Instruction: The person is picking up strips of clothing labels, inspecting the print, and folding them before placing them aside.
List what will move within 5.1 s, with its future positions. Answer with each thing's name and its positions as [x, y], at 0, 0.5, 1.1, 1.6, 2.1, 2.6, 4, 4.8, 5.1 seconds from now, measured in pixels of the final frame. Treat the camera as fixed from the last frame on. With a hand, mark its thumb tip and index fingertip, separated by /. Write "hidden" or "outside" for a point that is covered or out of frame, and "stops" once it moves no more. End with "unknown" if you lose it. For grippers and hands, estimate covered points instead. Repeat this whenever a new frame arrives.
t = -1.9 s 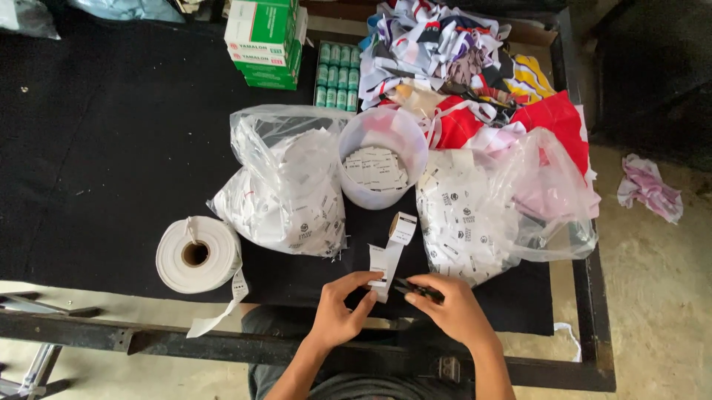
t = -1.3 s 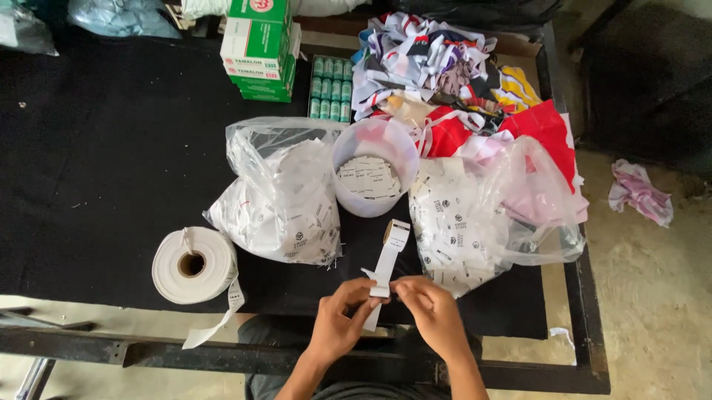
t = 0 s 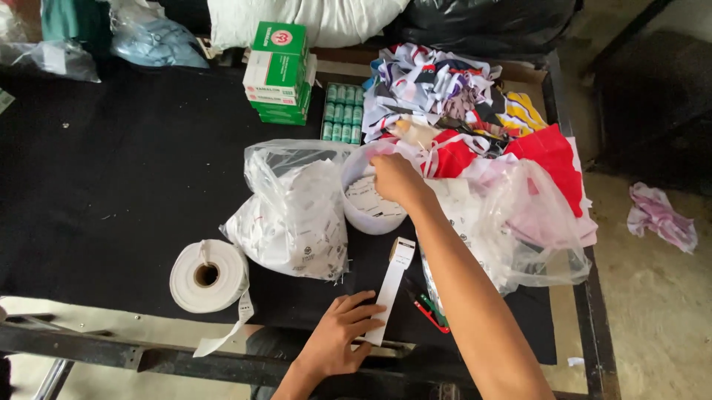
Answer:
white label strip on small roll: [392, 282] [393, 275] [400, 278] [397, 268] stops
left hand: [365, 342]/[383, 328] [374, 311]/[386, 306] [386, 313]/[387, 283] [385, 308]/[381, 284] [387, 305]/[387, 291] [389, 307]/[394, 300] [388, 307]/[389, 303] [387, 307]/[389, 304] [382, 304]/[385, 307]
right hand: [384, 178]/[372, 168] [389, 319]/[378, 301] [403, 296]/[398, 294] [400, 292]/[409, 266] [395, 310]/[392, 300] [395, 312]/[393, 303] stops

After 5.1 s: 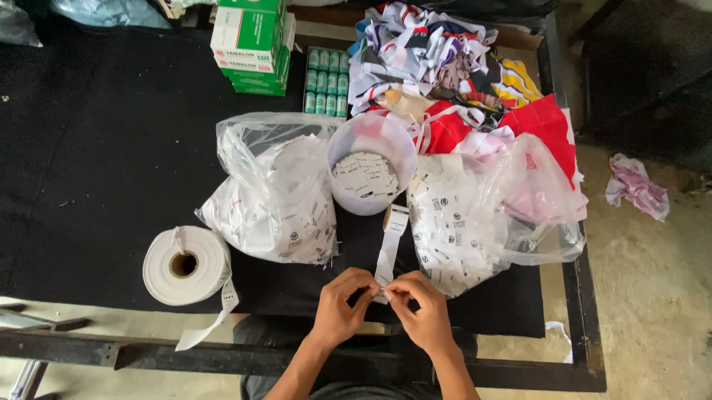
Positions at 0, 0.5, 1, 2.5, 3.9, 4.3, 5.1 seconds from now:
red and green thread snips: hidden hidden hidden hidden [402, 290] [378, 294] [364, 282]
left hand: [376, 287]/[379, 290] [380, 292]/[381, 289] [361, 278]/[369, 270] [380, 294]/[378, 287] [419, 324]/[405, 316] [359, 313]/[365, 293] [367, 288]/[375, 277]
right hand: [387, 292]/[385, 291] [388, 294]/[387, 294] [395, 291]/[392, 292] [391, 298]/[387, 277] [405, 238]/[391, 217] [407, 261]/[398, 247] [395, 283]/[391, 264]

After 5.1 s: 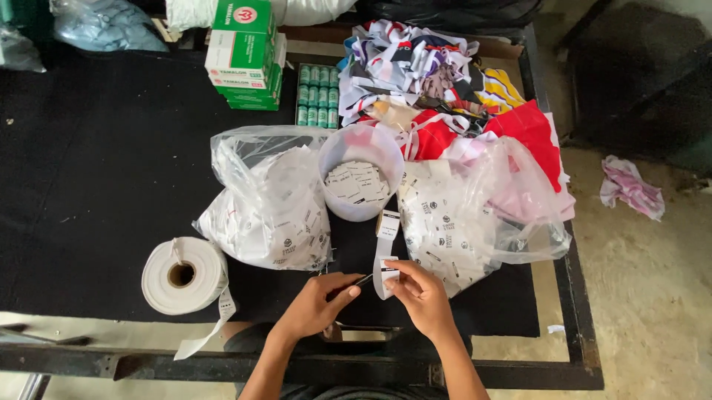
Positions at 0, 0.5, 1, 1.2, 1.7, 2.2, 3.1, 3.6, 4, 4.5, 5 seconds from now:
left hand: [360, 288]/[368, 278] [356, 289]/[360, 296] [362, 291]/[369, 279] [361, 290]/[365, 282] [362, 293]/[367, 285] [364, 292]/[368, 292] [364, 292]/[358, 302] [364, 293]/[360, 301] [363, 293]/[362, 300] [362, 292]/[361, 301] [363, 292]/[355, 304]
right hand: [387, 283]/[383, 266] [381, 288]/[375, 275] [383, 285]/[377, 275] [382, 288]/[376, 275] [382, 292]/[374, 274] stops

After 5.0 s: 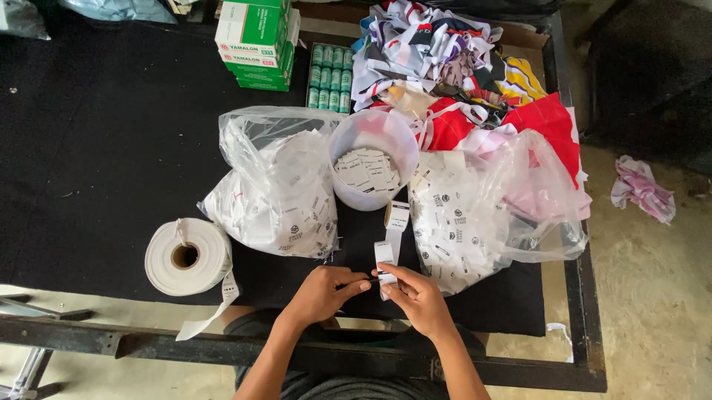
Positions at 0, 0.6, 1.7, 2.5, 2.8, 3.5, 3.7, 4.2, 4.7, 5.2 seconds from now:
left hand: [369, 284]/[360, 296] [368, 285]/[370, 287] [368, 287]/[372, 285] [369, 286]/[373, 284] [370, 286]/[364, 294] [370, 288]/[373, 286] [370, 287]/[370, 288] [370, 287]/[374, 284] stops

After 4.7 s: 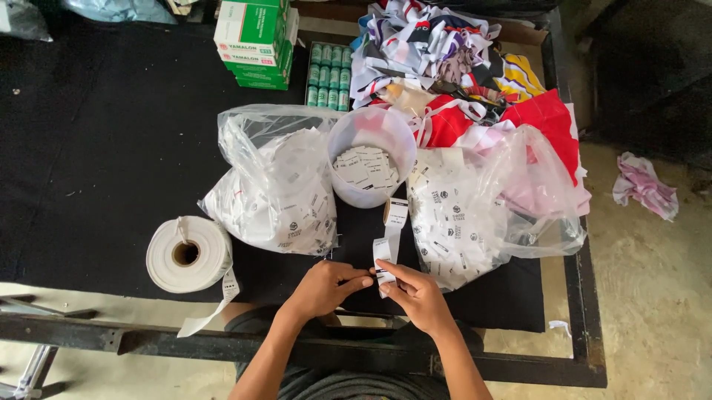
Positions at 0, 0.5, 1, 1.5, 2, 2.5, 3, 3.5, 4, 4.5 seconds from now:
left hand: [370, 282]/[373, 278] [370, 283]/[374, 276] [371, 283]/[376, 281] [372, 284]/[376, 283] [371, 283]/[373, 287] [372, 283]/[367, 291] stops

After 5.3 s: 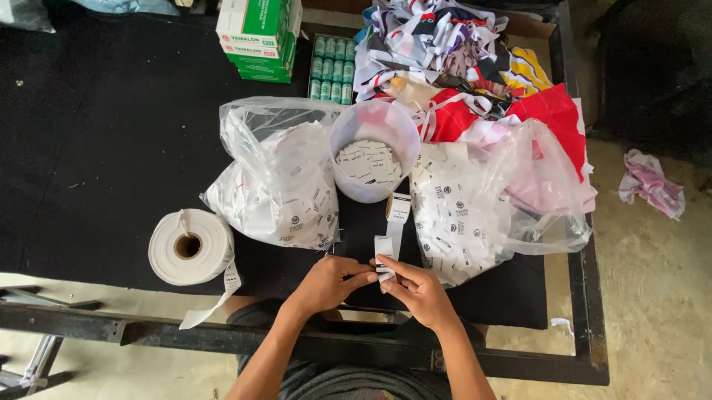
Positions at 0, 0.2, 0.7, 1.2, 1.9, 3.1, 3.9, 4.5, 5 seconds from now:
red and green thread snips: [370, 271] [371, 272] [372, 271] [372, 271] [371, 272] [361, 253] [358, 261] stops
cut white label piece: hidden hidden hidden hidden [382, 261] [402, 258] [386, 273] [396, 198] [355, 157]
left hand: [376, 278]/[370, 286] [375, 278]/[375, 280] [376, 277]/[369, 286] [378, 278]/[371, 287] [378, 277]/[377, 285] [376, 251]/[355, 227] [391, 285]/[380, 306] [362, 301]/[370, 295] [363, 300]/[368, 288]
right hand: [384, 285]/[379, 257] [383, 285]/[377, 257] [383, 286]/[377, 257] [382, 286]/[377, 257] [381, 288]/[375, 256] [408, 267]/[413, 236] [393, 277]/[404, 299] [401, 211]/[399, 207] [363, 163]/[354, 165]

